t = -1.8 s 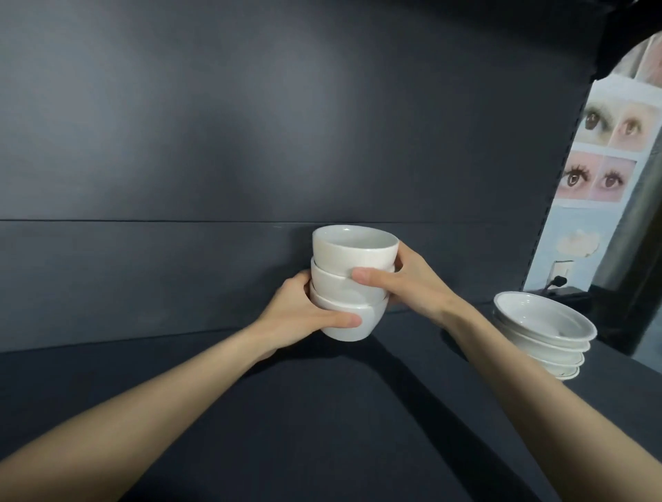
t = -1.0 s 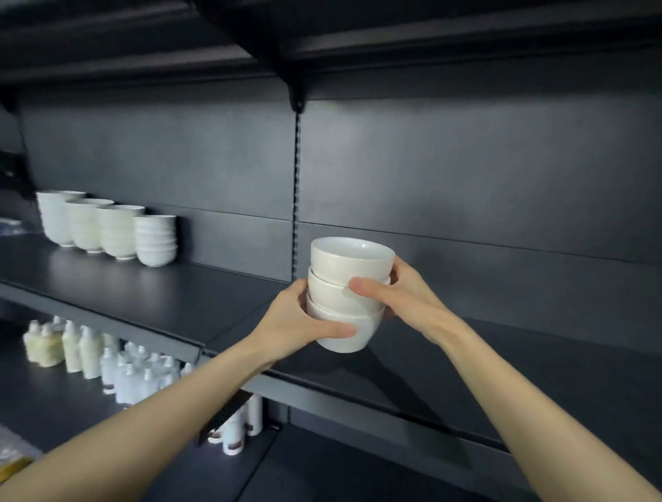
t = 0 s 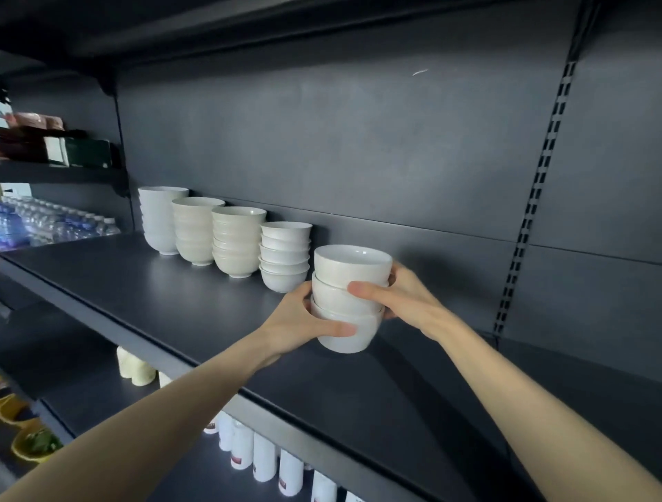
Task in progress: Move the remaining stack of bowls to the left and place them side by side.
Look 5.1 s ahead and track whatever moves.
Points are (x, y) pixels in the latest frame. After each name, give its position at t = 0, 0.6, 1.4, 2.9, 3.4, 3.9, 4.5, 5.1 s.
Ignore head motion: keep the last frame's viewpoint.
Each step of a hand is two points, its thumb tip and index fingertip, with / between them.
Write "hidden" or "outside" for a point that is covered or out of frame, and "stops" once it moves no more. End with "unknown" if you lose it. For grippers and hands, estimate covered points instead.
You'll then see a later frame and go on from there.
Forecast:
stack of three deep white bowls: (351, 297) (331, 277) (333, 269) stops
left hand: (354, 332)/(340, 287) (320, 299)/(326, 272) (320, 285)/(321, 278) (265, 242)/(272, 230) (267, 245)/(272, 232) (253, 251)/(258, 241) (463, 276)/(499, 224) unknown
right hand: (348, 285)/(358, 259) (322, 270)/(336, 248) (314, 259)/(347, 246) (274, 229)/(295, 226) (273, 227)/(286, 233) (285, 229)/(307, 220) (601, 311)/outside unknown

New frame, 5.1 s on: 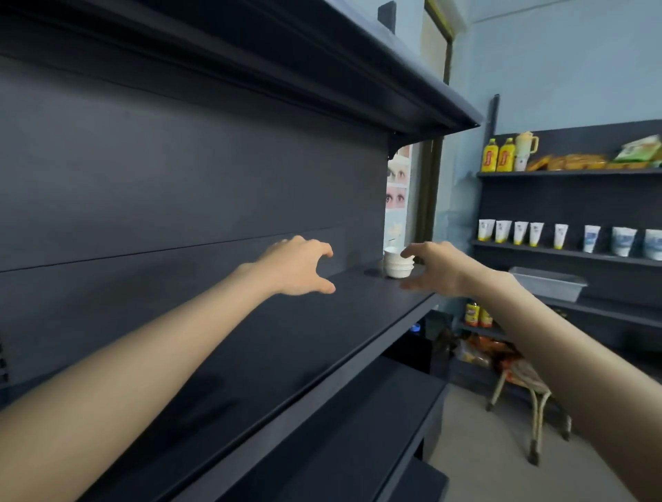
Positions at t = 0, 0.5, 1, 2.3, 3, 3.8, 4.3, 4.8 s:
stack of four shallow white rimmed bowls: (398, 263) (398, 263) (398, 263) (401, 256) (366, 295) outside outside outside
left hand: (336, 285)/(334, 249) (402, 252)/(400, 237) (408, 249)/(400, 233) (414, 254)/(395, 250) (399, 285)/(364, 282) (37, 417)/outside outside outside
right hand: (399, 285)/(400, 252) (442, 254)/(442, 236) (428, 252)/(425, 241) (411, 268)/(404, 252) (388, 315)/(360, 288) (54, 473)/outside outside outside

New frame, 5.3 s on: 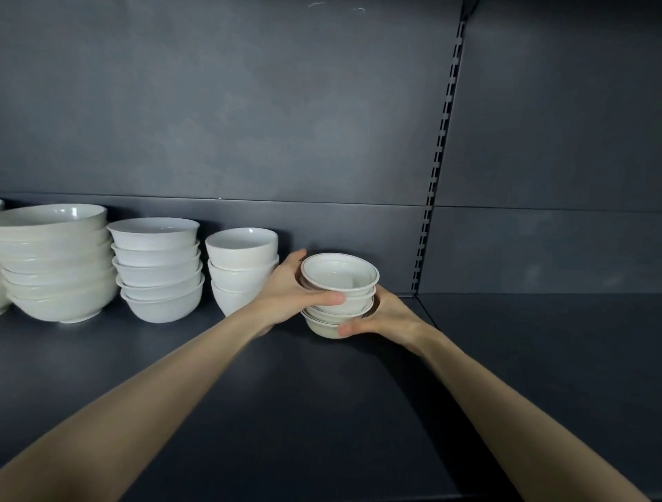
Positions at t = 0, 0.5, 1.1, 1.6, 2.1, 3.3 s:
stack of four shallow white rimmed bowls: (339, 294) (326, 283) stops
left hand: (348, 303)/(321, 253) (331, 273)/(315, 264) (327, 273)/(312, 261) (325, 269)/(306, 270) (326, 268)/(306, 270) (324, 265)/(297, 277)
right hand: (344, 336)/(342, 293) (327, 320)/(339, 279) (325, 317)/(338, 279) (322, 312)/(337, 277) (324, 306)/(335, 276) (324, 308)/(332, 287)

